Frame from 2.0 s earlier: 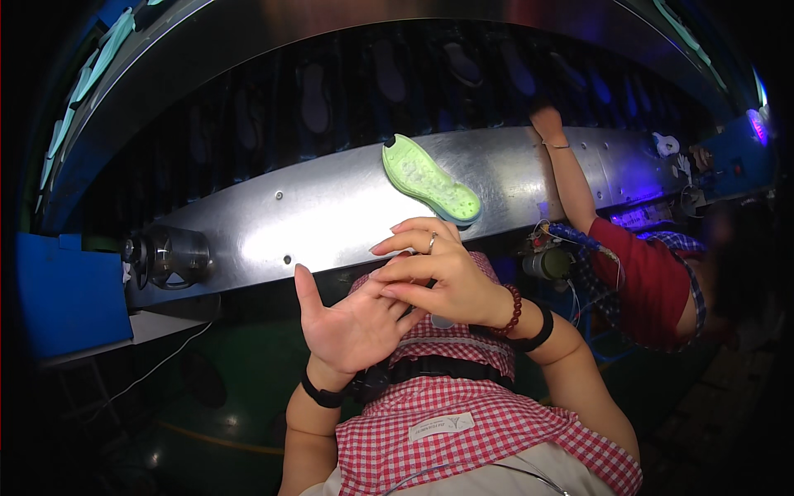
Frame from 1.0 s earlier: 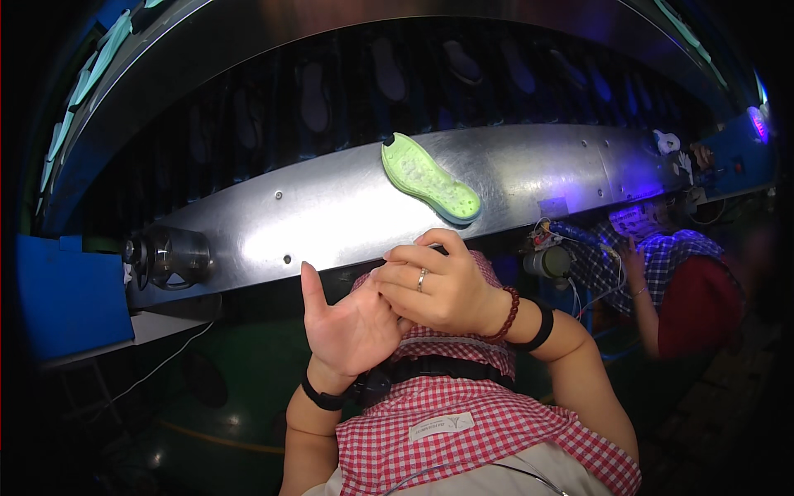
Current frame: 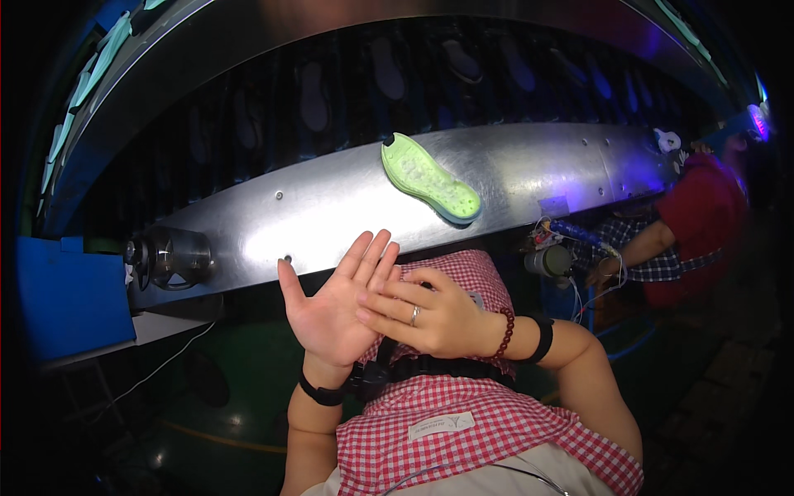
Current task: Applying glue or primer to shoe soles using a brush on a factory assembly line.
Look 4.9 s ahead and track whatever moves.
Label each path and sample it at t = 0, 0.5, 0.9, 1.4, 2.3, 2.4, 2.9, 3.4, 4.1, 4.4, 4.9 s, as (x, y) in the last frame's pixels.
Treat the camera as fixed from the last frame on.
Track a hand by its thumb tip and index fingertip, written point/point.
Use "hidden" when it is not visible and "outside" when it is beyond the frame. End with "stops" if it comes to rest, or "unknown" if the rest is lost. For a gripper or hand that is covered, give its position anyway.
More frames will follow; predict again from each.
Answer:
left hand: (281, 259)/(378, 235) (262, 261)/(353, 225) (243, 274)/(321, 208) (220, 303)/(278, 211) (228, 296)/(295, 214) (231, 293)/(301, 212) unknown
right hand: (394, 325)/(365, 313) (388, 330)/(361, 311) (385, 327)/(347, 310) (361, 327)/(331, 300) (366, 311)/(342, 284) (375, 298)/(356, 274) (390, 276)/(389, 266) (369, 267)/(364, 255) (381, 264)/(374, 256) (377, 266)/(371, 256) (401, 247)/(398, 239)

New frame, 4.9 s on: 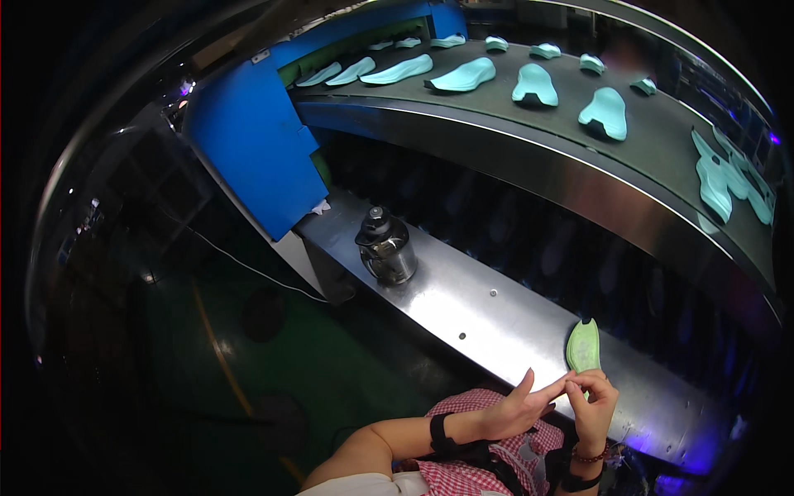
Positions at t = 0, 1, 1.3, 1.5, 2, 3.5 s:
left hand: (526, 366)/(571, 377) (514, 357)/(565, 381) (514, 361)/(561, 383) (509, 361)/(560, 382) (505, 362)/(550, 373) unknown
right hand: (567, 387)/(570, 382) (555, 386)/(553, 378) (551, 387)/(550, 379) (549, 389)/(550, 381) (543, 378)/(546, 371) (550, 400)/(558, 393)

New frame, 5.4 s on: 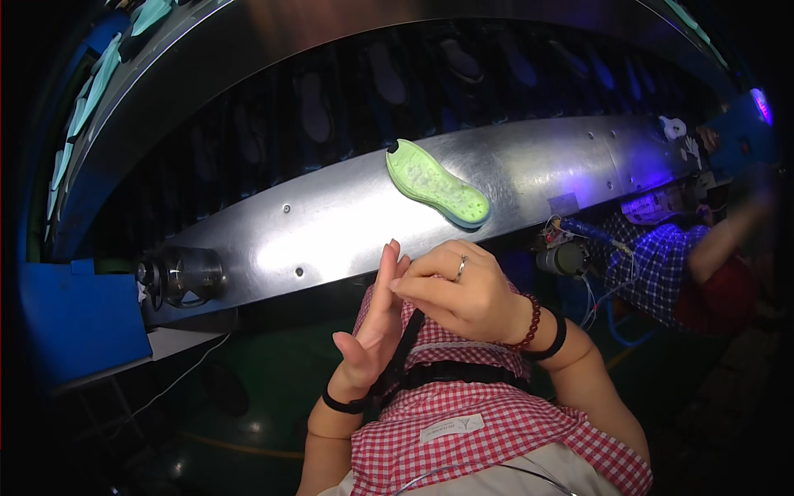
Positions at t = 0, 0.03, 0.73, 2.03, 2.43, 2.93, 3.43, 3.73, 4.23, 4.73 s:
right hand: (415, 292)/(414, 282) (417, 293)/(412, 284) (422, 309)/(412, 299) (427, 307)/(416, 300) (428, 290)/(431, 284) (433, 281)/(431, 271) (423, 304)/(411, 295) (428, 308)/(416, 299) (425, 302)/(420, 293) (420, 314)/(411, 307)

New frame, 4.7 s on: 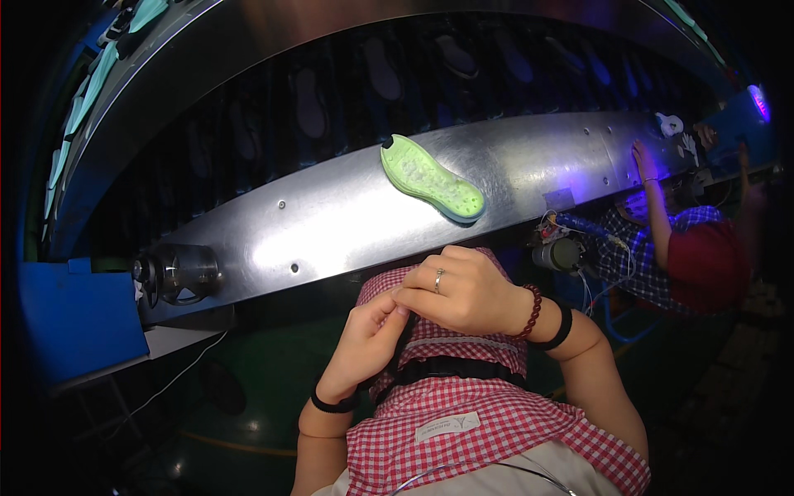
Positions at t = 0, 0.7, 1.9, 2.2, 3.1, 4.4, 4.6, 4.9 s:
light green shoe sole: (432, 182) (432, 182) (412, 171) (426, 160) (513, 149) stops
black-handled glue brush with tube: hidden hidden hidden hidden (559, 276) (564, 258) (572, 262) (571, 266)
round olive-green glue pot lid: (564, 253) (564, 253) (564, 253) (564, 253) (560, 254) (551, 234) stops
left hand: (405, 306)/(420, 297) (403, 305)/(423, 290) (414, 190)/(384, 169) (424, 183)/(400, 152) (548, 272)/(563, 254) (537, 256)/(555, 232) stops
right hand: (420, 304)/(411, 296) (415, 301)/(407, 291) (530, 289)/(531, 290) (519, 289)/(516, 287) (572, 278)/(565, 276) (558, 257)/(562, 252) (569, 262)/(571, 256) (569, 263)/(572, 257)

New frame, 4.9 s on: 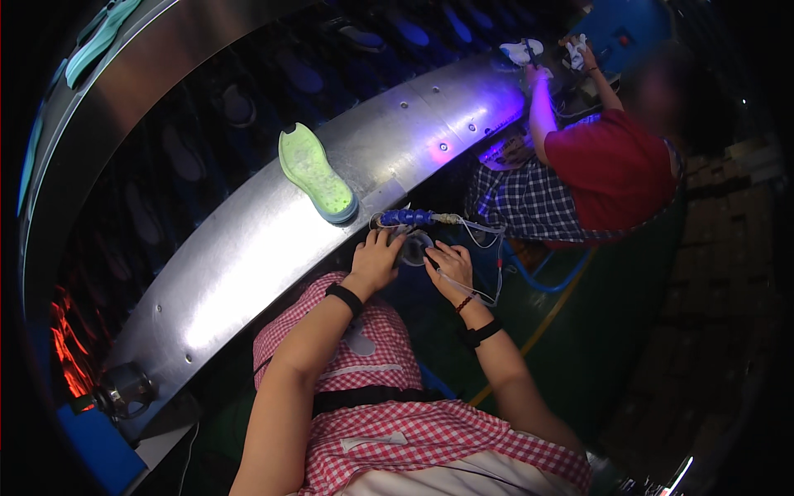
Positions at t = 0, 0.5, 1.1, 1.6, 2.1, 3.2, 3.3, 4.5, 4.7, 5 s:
light green shoe sole: (316, 175) (316, 175) (316, 175) (317, 173) (312, 196) (288, 250) stops
black-handled glue brush with tube: (431, 260) (433, 260) (472, 275) (446, 263) (362, 222) (322, 244) (326, 246) (351, 225) (340, 224) (346, 226)
round olive-green glue pot lid: (396, 243) (394, 242) (425, 249) (416, 246) stops
left hand: (393, 269)/(403, 235) (393, 269)/(401, 234) (422, 268)/(428, 232) (338, 213)/(350, 237) (304, 238)/(312, 247) (275, 292)/(290, 297) stops
right hand: (427, 259)/(428, 251) (427, 260)/(428, 255) (493, 281)/(487, 276) (472, 268)/(462, 262) (390, 227)/(383, 220) (337, 239)/(333, 237) (344, 237)/(339, 238) (371, 219)/(365, 220) (360, 217)/(355, 217) (363, 220)/(358, 219)

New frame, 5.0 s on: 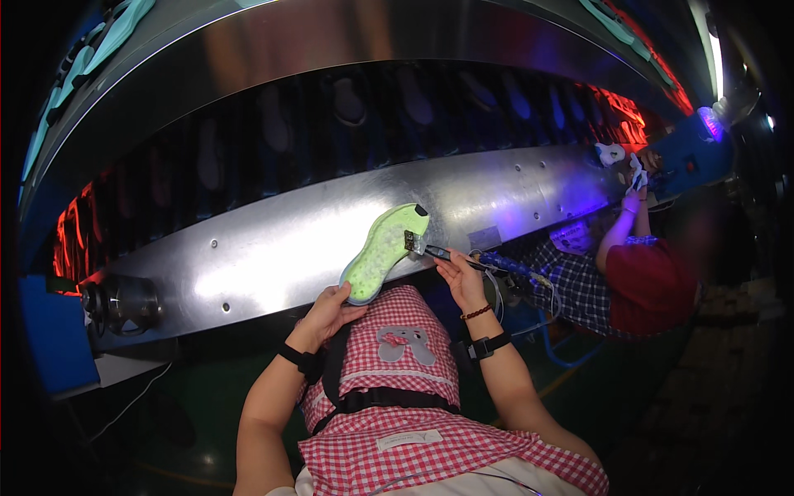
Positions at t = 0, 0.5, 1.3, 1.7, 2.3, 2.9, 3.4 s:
black-handled glue brush with tube: (437, 252) (450, 260) (410, 264) (420, 267) (403, 283) (409, 288) (414, 293)
right hand: (455, 253)/(448, 250) (469, 261)/(461, 258) (422, 291)/(415, 278) (435, 294)/(428, 282) (419, 280)/(412, 277) unknown

